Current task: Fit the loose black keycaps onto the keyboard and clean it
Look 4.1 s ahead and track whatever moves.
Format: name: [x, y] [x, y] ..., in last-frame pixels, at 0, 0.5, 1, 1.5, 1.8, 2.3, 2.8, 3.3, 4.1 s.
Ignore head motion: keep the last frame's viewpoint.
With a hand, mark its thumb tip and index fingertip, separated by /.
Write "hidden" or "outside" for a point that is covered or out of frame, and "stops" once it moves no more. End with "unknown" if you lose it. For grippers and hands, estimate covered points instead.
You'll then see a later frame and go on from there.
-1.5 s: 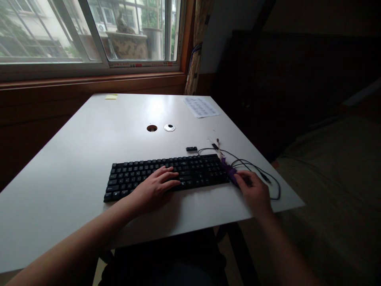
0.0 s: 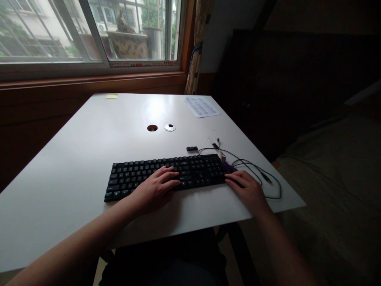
right hand: [229, 180]/[225, 176] [227, 180]/[222, 172] [227, 180]/[225, 174] [229, 181]/[226, 177] [226, 180]/[223, 171] [229, 183]/[228, 183] [237, 175]/[235, 176] [201, 150]/[199, 150] [192, 151]/[191, 149]

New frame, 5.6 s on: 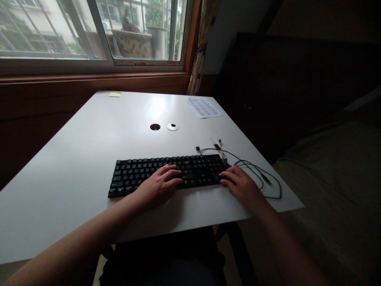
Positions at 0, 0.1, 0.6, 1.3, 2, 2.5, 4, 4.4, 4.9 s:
right hand: [222, 179]/[219, 176] [223, 179]/[220, 176] [222, 179]/[218, 176] [222, 180]/[218, 176] [222, 180]/[218, 177] [223, 179]/[218, 177] [224, 188]/[215, 181] [226, 184]/[221, 177] [223, 186]/[216, 178]

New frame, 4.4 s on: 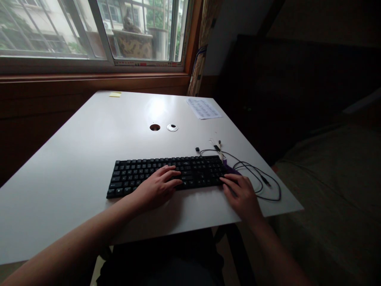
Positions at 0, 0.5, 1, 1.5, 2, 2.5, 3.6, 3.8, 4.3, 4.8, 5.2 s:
purple cleaning cloth: [233, 172] [233, 172] [233, 172] [236, 176] [228, 174] [221, 173] stops
right hand: [225, 186]/[221, 178] [222, 188]/[216, 179] [220, 190]/[213, 182] [237, 183]/[238, 180] [226, 182]/[225, 183] [218, 187]/[213, 179] [216, 186]/[219, 178] [218, 187]/[217, 179] [217, 187]/[211, 178] [216, 186]/[214, 178] [220, 186]/[218, 179]

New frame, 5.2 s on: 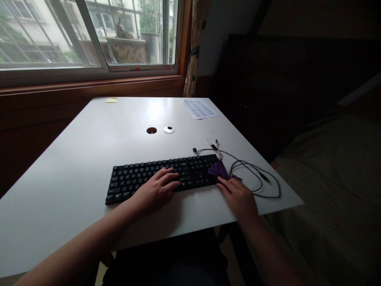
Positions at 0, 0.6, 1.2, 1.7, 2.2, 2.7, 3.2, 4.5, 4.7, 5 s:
purple cleaning cloth: [219, 171] [236, 177] [231, 183] [231, 183] [231, 183] [231, 183] [231, 183] [231, 183] [231, 183] [238, 170]
small black keycap: [195, 150] [195, 150] [195, 150] [195, 150] [201, 148] [225, 177] [224, 177] [225, 174] [225, 172] hidden
right hand: [219, 185]/[217, 179] [245, 176]/[244, 172] [231, 155]/[229, 153] [198, 149]/[195, 148] [203, 149]/[201, 149] [228, 176]/[224, 177] [226, 178]/[221, 177] [228, 177]/[223, 172] [227, 174]/[225, 166] [224, 175]/[223, 167]

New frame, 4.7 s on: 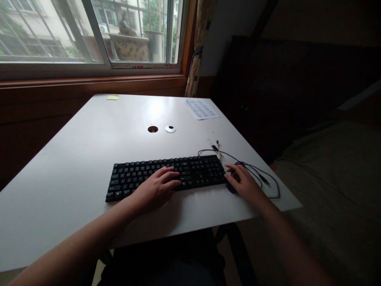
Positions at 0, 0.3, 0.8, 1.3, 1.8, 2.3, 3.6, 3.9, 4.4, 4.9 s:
purple cleaning cloth: [235, 180] [240, 171] stops
right hand: [227, 175]/[225, 167] [224, 176]/[223, 168] [223, 176]/[225, 169] [225, 179]/[227, 168] [226, 184]/[222, 178] [226, 184]/[222, 177] [226, 184]/[220, 177] [226, 184]/[221, 175] [222, 181]/[223, 166] [219, 181]/[222, 164]

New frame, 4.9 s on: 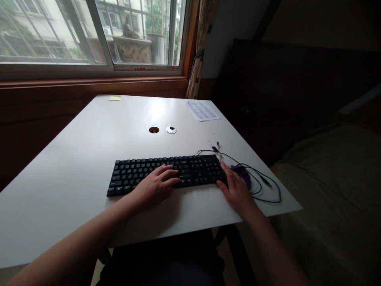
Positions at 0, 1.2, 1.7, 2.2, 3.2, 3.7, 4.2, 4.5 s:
right hand: [219, 182]/[222, 165] [217, 174]/[223, 157] [214, 176]/[218, 159] [214, 176]/[217, 160] [214, 177]/[216, 161] [214, 177]/[216, 160] [214, 174]/[212, 161] [206, 166]/[200, 161]

